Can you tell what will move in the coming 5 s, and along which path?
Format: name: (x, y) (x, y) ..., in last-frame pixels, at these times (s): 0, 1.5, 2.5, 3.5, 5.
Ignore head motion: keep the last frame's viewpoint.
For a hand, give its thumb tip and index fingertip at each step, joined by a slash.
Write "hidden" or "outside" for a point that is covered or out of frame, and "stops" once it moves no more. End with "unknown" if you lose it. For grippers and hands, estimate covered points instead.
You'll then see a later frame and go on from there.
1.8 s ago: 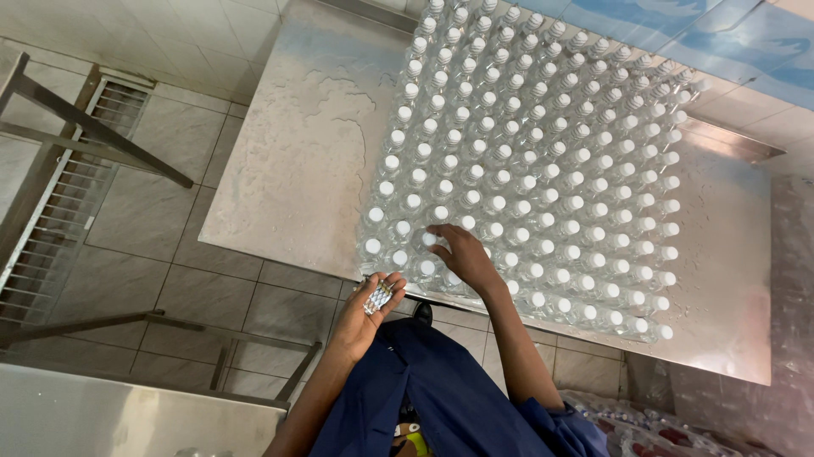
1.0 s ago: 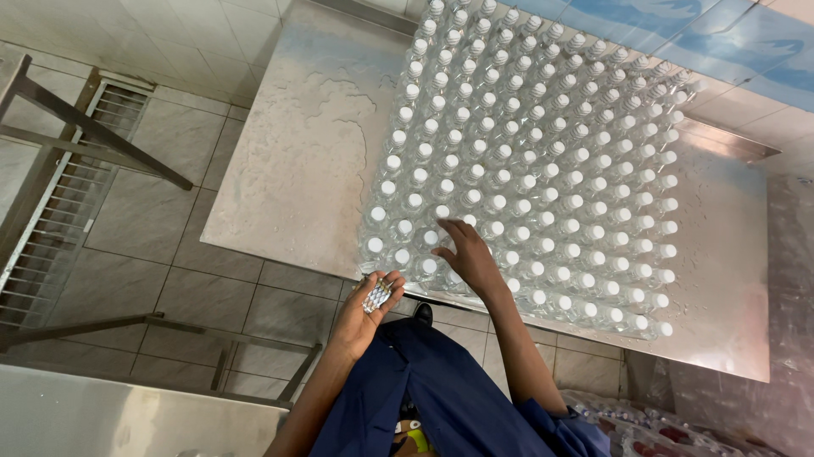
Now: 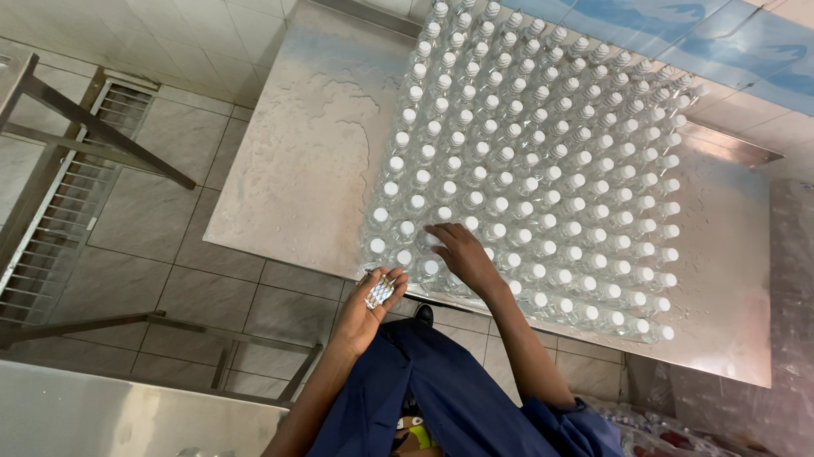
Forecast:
stack of shiny plastic cap seals: (380, 292) (404, 300) (407, 296) (399, 302) (416, 299)
left hand: (376, 274)/(387, 271) (401, 279)/(412, 281) (403, 275)/(413, 277) (394, 283)/(406, 281) (411, 279)/(420, 280)
right hand: (433, 250)/(424, 227) (436, 269)/(432, 256) (438, 266)/(439, 265) (431, 283)/(429, 263) (464, 243)/(458, 237)

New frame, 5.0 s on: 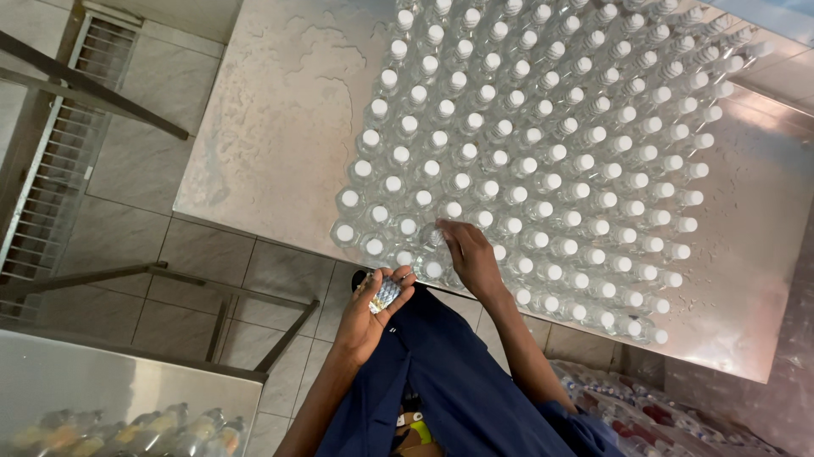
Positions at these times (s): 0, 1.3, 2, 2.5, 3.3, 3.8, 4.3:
stack of shiny plastic cap seals: (384, 294) (392, 288) (414, 287) (396, 281) stops
clear plastic cap seal: hidden hidden (447, 261) (461, 208) (460, 201) (459, 210) (457, 208)
left hand: (379, 274)/(391, 273) (388, 266)/(401, 267) (413, 265)/(427, 265) (391, 262)/(404, 261) (390, 257)/(404, 256) stops
right hand: (443, 234)/(437, 226) (440, 253)/(430, 226) (449, 255)/(452, 241) (459, 208)/(457, 200) (462, 198)/(458, 190) (460, 217)/(459, 201) (453, 220)/(451, 202)

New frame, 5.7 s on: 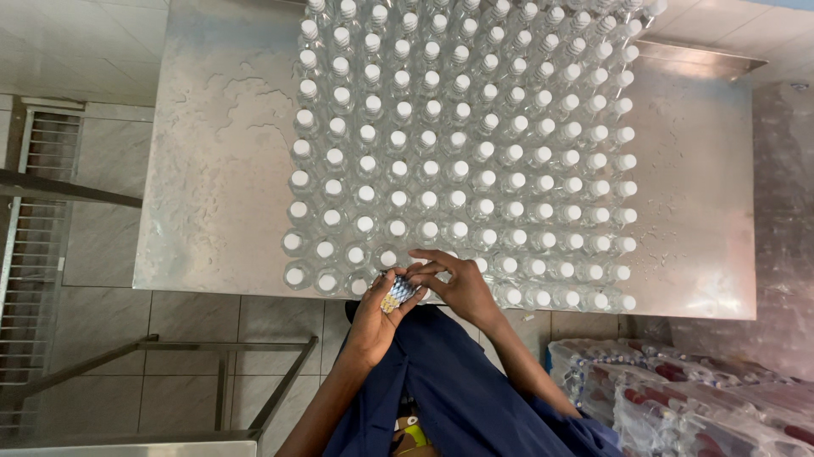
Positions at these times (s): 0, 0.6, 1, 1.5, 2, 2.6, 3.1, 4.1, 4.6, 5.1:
stack of shiny plastic cap seals: (398, 293) (377, 288) (377, 288) (373, 294) (377, 317) (382, 313) (390, 304) (392, 295) (393, 292) (395, 290)
clear plastic cap seal: hidden hidden hidden hidden hidden (395, 296) (456, 208) (464, 167) stops
left hand: (391, 272)/(406, 270) (364, 273)/(379, 268) (365, 272)/(380, 268) (362, 278)/(377, 271) (371, 296)/(385, 293) (375, 294)/(389, 290) (386, 286)/(398, 281) (384, 277)/(395, 274) (386, 274)/(397, 270) (388, 271)/(399, 269)
right hand: (413, 282)/(407, 251) (429, 194)/(423, 185) (430, 211)/(425, 191) (430, 212)/(425, 188) (381, 311)/(381, 275) (402, 300)/(389, 273) (464, 208)/(452, 190) (466, 169)/(460, 158) (464, 172)/(467, 165) (459, 177)/(461, 168)

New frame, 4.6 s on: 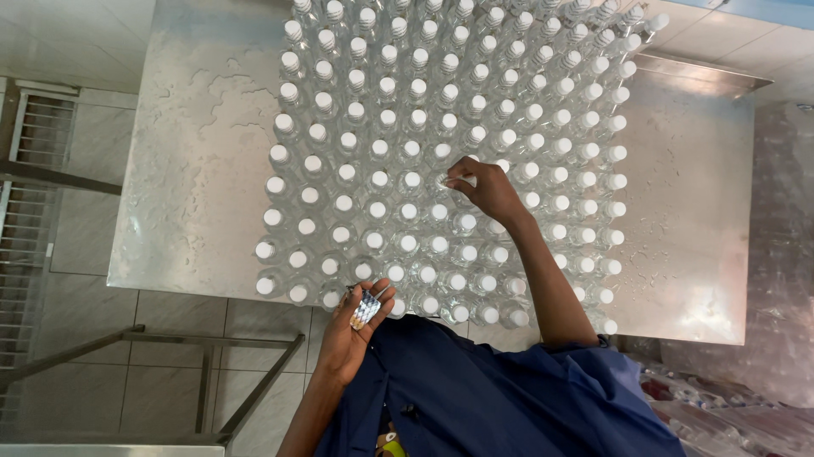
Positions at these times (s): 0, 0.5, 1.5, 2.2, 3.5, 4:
right hand: (448, 185)/(451, 179) (442, 190)/(445, 181) (449, 198)/(438, 165) (424, 233)/(419, 239) (422, 240)/(418, 234) (423, 231)/(415, 224)

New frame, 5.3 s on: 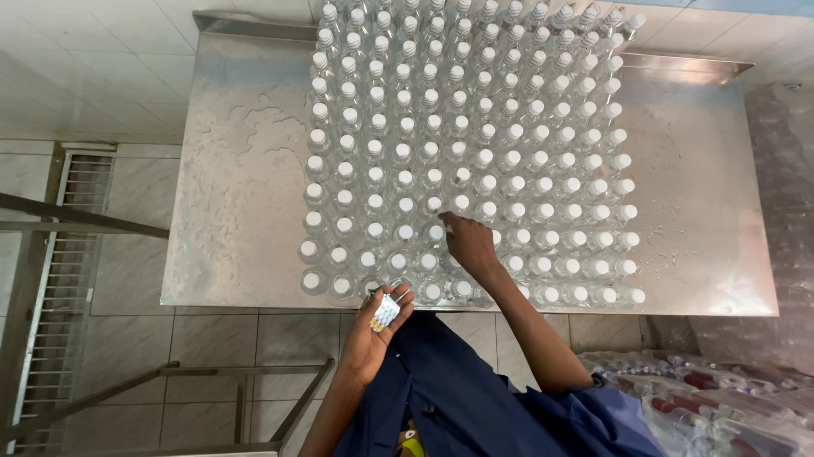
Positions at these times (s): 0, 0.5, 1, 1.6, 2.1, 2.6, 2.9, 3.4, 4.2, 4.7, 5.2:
stack of shiny plastic cap seals: (385, 311) (389, 312) (391, 321) (441, 310) (484, 280) (483, 270) (461, 277) (452, 280) (441, 283) (436, 287) (467, 279)
clear plastic cap seal: hidden (458, 240) (430, 291) (477, 270) (505, 240) (514, 176) (491, 149) (486, 149) (484, 159) (482, 160) hidden
left hand: (379, 294)/(392, 290) (385, 295)/(399, 291) (390, 301)/(404, 298) (445, 291)/(460, 287) (478, 266)/(487, 254) (476, 257)/(480, 241) (454, 265)/(460, 250) (441, 265)/(449, 250) (430, 270)/(440, 255) (426, 273)/(437, 258) (462, 263)/(473, 254)
right hand: (454, 234)/(443, 217) (465, 242)/(462, 236) (433, 282)/(448, 259) (468, 283)/(462, 252) (508, 236)/(509, 224) (516, 173)/(516, 159) (489, 145)/(487, 138) (490, 145)/(481, 139) (488, 166)/(479, 148) (485, 171)/(475, 151) (689, 227)/(688, 217)

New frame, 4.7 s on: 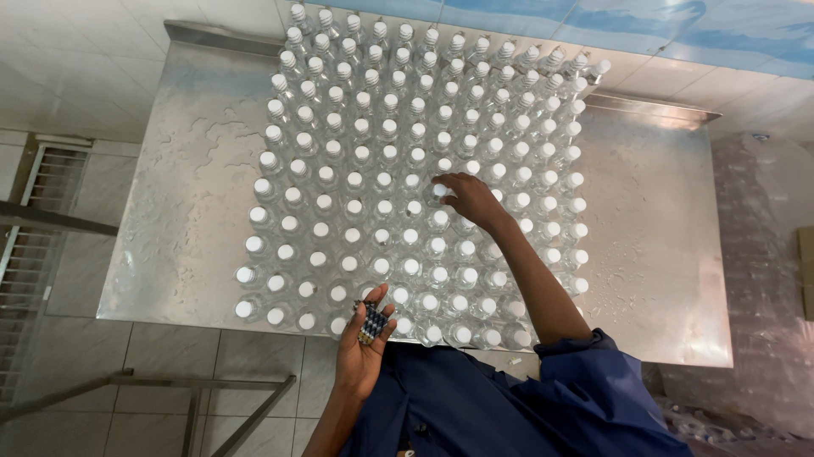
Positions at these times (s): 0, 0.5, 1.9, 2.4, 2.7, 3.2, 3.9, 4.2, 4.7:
stack of shiny plastic cap seals: (373, 322) (406, 315) (495, 286) (478, 301) (456, 304) (444, 292) (436, 281) (413, 296) (402, 302)
clear plastic cap seal: hidden hidden hidden hidden (464, 293) (462, 263) (480, 224) (502, 167) (478, 157)
left hand: (361, 308)/(378, 292) (402, 299)/(417, 289) (483, 266)/(502, 258) (473, 285)/(483, 277) (448, 289)/(460, 282) (436, 275)/(445, 267) (443, 277)/(447, 268) (423, 288)/(422, 277) (410, 294)/(410, 288)
right hand: (442, 202)/(433, 181) (639, 275)/(639, 264) (506, 292)/(508, 258) (489, 293)/(487, 266) (475, 287)/(467, 268) (472, 254)/(465, 229) (487, 223)/(483, 201) (496, 170)/(504, 155) (478, 153)/(478, 144)

